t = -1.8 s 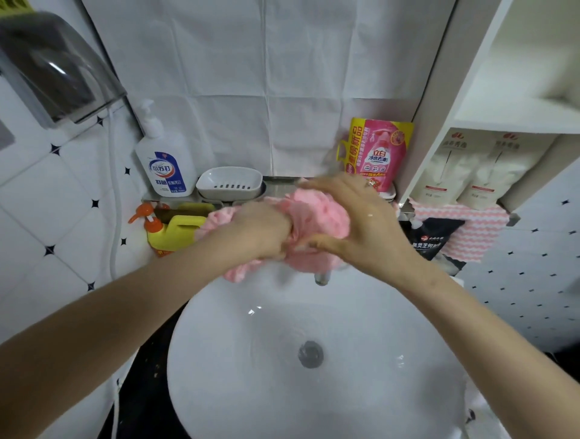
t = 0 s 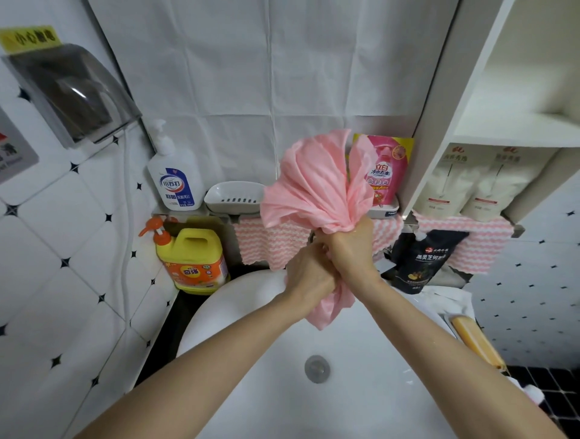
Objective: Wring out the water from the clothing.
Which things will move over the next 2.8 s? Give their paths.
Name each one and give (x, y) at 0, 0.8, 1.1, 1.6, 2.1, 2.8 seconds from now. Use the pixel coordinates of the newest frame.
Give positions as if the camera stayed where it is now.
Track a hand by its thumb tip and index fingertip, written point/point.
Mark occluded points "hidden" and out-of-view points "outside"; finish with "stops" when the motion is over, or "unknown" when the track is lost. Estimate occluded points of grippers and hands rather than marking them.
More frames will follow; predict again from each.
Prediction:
pink satin robe: (322, 204) (295, 218) (286, 219) (303, 212) (290, 208) (285, 201)
left hand: (342, 258)/(338, 256) (338, 242)/(330, 234) (337, 241)/(337, 233) (335, 267)/(331, 276) (336, 251)/(327, 260) (337, 241)/(328, 250)
right hand: (318, 225)/(323, 218) (305, 254)/(314, 218) (308, 277)/(307, 256) (314, 303)/(298, 286) (306, 299)/(302, 296) (307, 290)/(300, 292)

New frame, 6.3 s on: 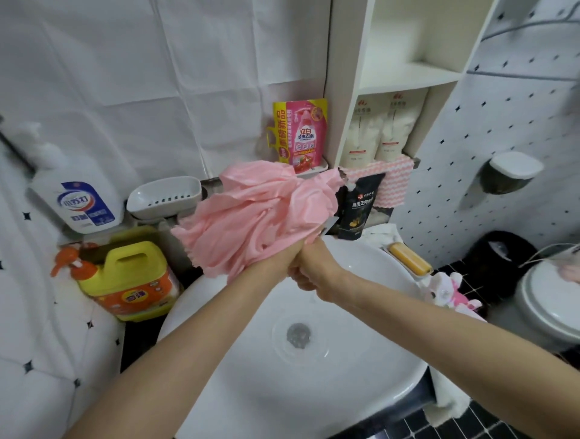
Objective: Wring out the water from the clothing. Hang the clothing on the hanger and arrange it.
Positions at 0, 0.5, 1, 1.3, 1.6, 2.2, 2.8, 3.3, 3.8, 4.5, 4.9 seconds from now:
pink satin robe: (263, 215) (288, 201) (457, 187) (558, 163) outside outside outside outside outside (574, 144) outside
right hand: (298, 272)/(300, 262) (303, 265)/(311, 260) (506, 146)/(472, 159) outside/(572, 140) outside outside outside outside outside outside outside

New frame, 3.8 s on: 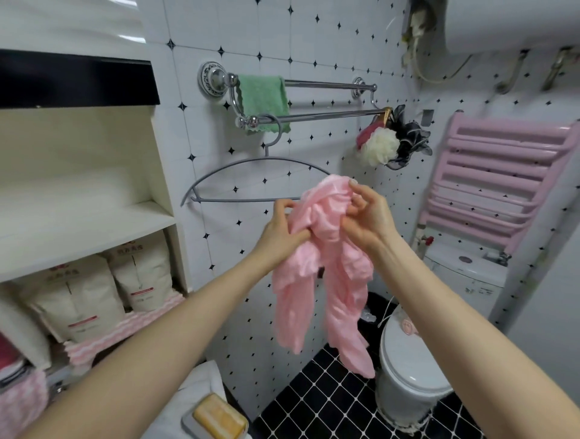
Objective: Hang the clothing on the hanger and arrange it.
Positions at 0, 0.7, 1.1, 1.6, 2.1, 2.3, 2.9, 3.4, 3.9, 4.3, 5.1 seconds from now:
pink satin robe: (326, 249) (303, 267) (308, 258) (322, 287) (318, 306) (327, 306) (310, 288) (309, 282) (319, 267) (314, 275) (297, 236)
left hand: (311, 229)/(296, 205) (297, 189)/(307, 190) (247, 184)/(257, 193) (254, 161)/(272, 175) (263, 223)/(271, 212) (285, 239)/(283, 225) (253, 224)/(253, 212) (287, 245)/(279, 249) (256, 222)/(263, 224) (256, 208)/(261, 209) (256, 197)/(263, 205)
right hand: (339, 186)/(345, 192) (340, 223)/(343, 215) (412, 190)/(395, 203) (393, 206)/(394, 205) (407, 219)/(398, 179) (417, 199)/(404, 183) (384, 195)/(371, 196) (354, 208)/(362, 216) (373, 181)/(369, 189) (362, 225)/(359, 232) (342, 126)/(336, 133)

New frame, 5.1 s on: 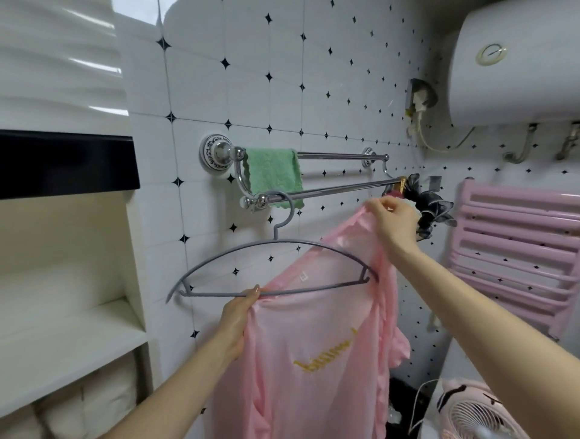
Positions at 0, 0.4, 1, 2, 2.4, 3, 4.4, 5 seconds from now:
pink satin robe: (317, 344) (303, 357) (308, 341) (322, 322) (304, 334) (291, 354) (296, 336) (290, 349)
gray clothes hanger: (275, 261) (271, 261) (293, 254) (315, 256) (302, 260) (293, 261) stops
left hand: (262, 285)/(270, 294) (262, 305)/(258, 301) (236, 301)/(245, 295) (262, 312)/(258, 296) (238, 279)/(230, 283) (275, 310)/(265, 285) (227, 247)/(228, 269) (225, 241)/(224, 256)
right hand: (369, 203)/(364, 211) (321, 248)/(319, 247) (335, 232)/(332, 226) (349, 219)/(346, 216) (346, 247)/(354, 233) (315, 319)/(317, 306) (355, 254)/(354, 261) (387, 290)/(380, 287)

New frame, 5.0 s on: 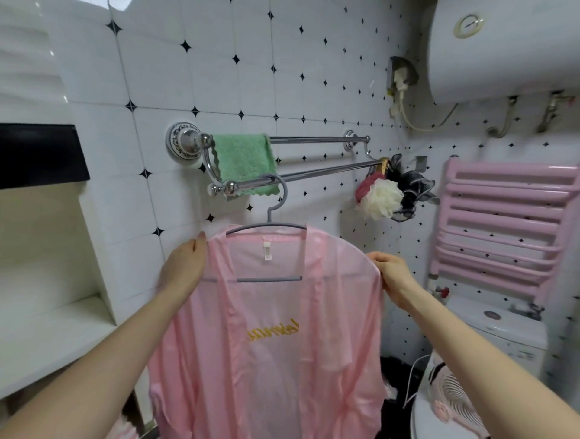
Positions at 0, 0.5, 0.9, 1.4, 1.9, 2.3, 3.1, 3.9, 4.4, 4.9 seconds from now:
pink satin robe: (272, 335) (279, 348) (275, 355) (284, 367) (281, 391) (275, 438) (308, 412) (313, 399) (325, 418) (339, 435)
left hand: (200, 233)/(202, 249) (199, 241)/(190, 238) (337, 358)/(311, 332) outside/(339, 433) outside outside (327, 372)/(303, 344) (324, 385)/(327, 385) (318, 393)/(315, 395) (346, 385)/(341, 407)
right hand: (366, 270)/(359, 268) (373, 310)/(378, 299) (377, 331)/(376, 324) outside outside outside outside outside outside outside

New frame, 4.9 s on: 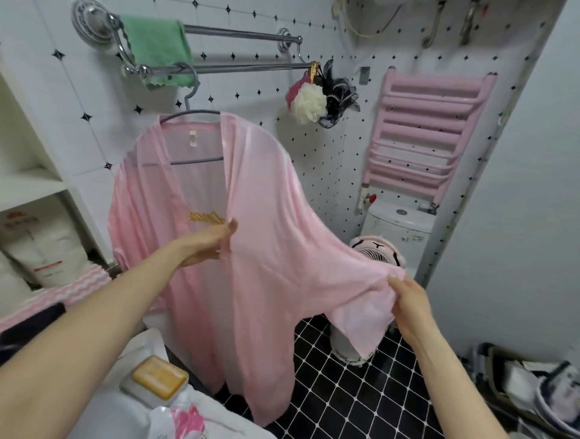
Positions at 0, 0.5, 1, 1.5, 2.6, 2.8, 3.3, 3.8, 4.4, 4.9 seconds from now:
pink satin robe: (240, 249) (243, 253) (247, 253) (251, 251) (235, 240) (238, 242) (234, 244) (222, 238) (236, 231) (239, 238)
left hand: (246, 222)/(246, 239) (248, 226)/(249, 227) (260, 233)/(258, 226) (258, 230)/(255, 224) (207, 259)/(200, 260) (218, 263)/(217, 259) (226, 294)/(226, 295) (215, 323)/(219, 325) (201, 290)/(200, 297) (222, 309)/(223, 314)
right hand: (384, 279)/(374, 272) (397, 279)/(386, 271) (362, 297)/(365, 290) (388, 272)/(392, 266) (383, 302)/(374, 298) (390, 293)/(389, 290) (363, 315)/(362, 321) (266, 305)/(269, 287) (314, 288)/(315, 286) (323, 327)/(321, 326)

